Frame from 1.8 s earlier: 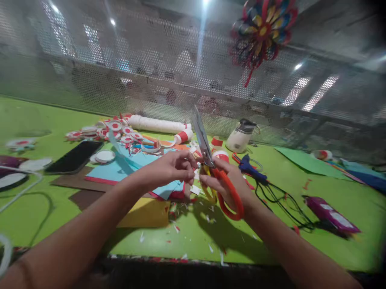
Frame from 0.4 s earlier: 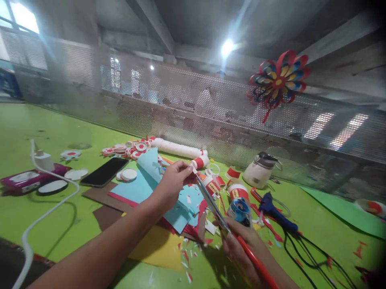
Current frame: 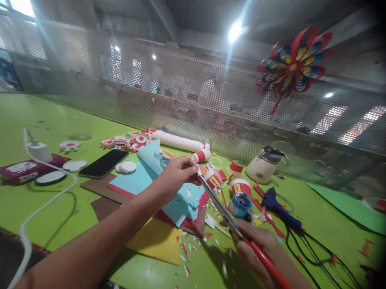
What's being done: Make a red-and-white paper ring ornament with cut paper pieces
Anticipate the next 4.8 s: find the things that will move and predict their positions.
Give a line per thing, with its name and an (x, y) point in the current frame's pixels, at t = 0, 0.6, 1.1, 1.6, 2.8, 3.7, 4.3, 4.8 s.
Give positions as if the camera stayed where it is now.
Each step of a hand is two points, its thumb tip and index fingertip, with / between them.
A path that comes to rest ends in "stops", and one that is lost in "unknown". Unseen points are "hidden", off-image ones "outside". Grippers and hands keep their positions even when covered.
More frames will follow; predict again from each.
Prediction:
large scissors with red and yellow handles: (235, 230) (233, 231) (230, 231) (229, 231) stops
right hand: (233, 241)/(218, 224) (226, 239)/(216, 224) (222, 240)/(217, 223) (221, 240)/(216, 227) (218, 239)/(216, 223) (219, 238)/(215, 227) (220, 238)/(214, 231) (219, 239)/(216, 233)

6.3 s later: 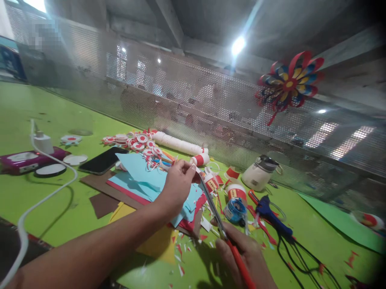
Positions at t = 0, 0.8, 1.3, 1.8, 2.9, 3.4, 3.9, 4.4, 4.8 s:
right hand: (216, 238)/(210, 235) (225, 241)/(213, 237) (234, 242)/(221, 234) (237, 242)/(219, 247) (228, 237)/(218, 246) (224, 239)/(215, 240) (225, 237)/(214, 233) (223, 238)/(213, 238) (223, 237)/(212, 233)

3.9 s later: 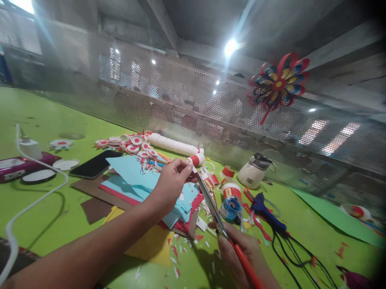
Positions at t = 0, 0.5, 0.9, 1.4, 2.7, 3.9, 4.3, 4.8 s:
right hand: (218, 235)/(208, 233) (215, 236)/(207, 238) (216, 236)/(206, 233) (215, 236)/(205, 230) (219, 236)/(207, 235) (225, 241)/(212, 243) (224, 238)/(216, 253) (221, 237)/(213, 246)

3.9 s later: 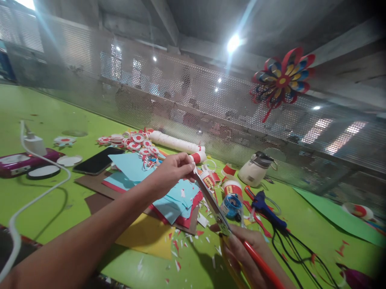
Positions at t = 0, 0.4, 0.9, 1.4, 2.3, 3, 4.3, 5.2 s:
right hand: (225, 237)/(213, 238) (224, 233)/(217, 247) (221, 232)/(214, 241) (221, 233)/(212, 232) (219, 232)/(208, 231) (217, 232)/(208, 233) (226, 235)/(213, 236) (226, 236)/(215, 237)

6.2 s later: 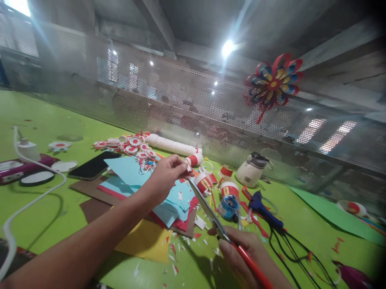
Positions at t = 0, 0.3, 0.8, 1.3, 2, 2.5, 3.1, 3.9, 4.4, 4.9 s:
right hand: (217, 241)/(209, 244) (218, 233)/(209, 232) stops

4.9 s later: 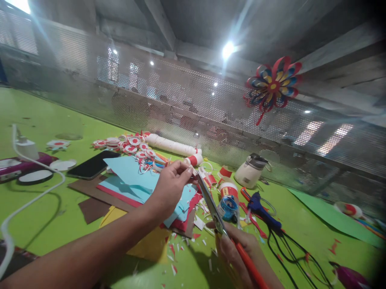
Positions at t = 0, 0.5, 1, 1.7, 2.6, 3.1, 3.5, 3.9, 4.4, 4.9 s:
right hand: (220, 234)/(208, 234) (220, 235)/(209, 235) (220, 230)/(209, 232) (221, 238)/(206, 234) (220, 238)/(208, 238) (218, 239)/(216, 251) (219, 239)/(211, 243) (218, 241)/(215, 252) (220, 240)/(210, 239) (220, 241)/(210, 239)

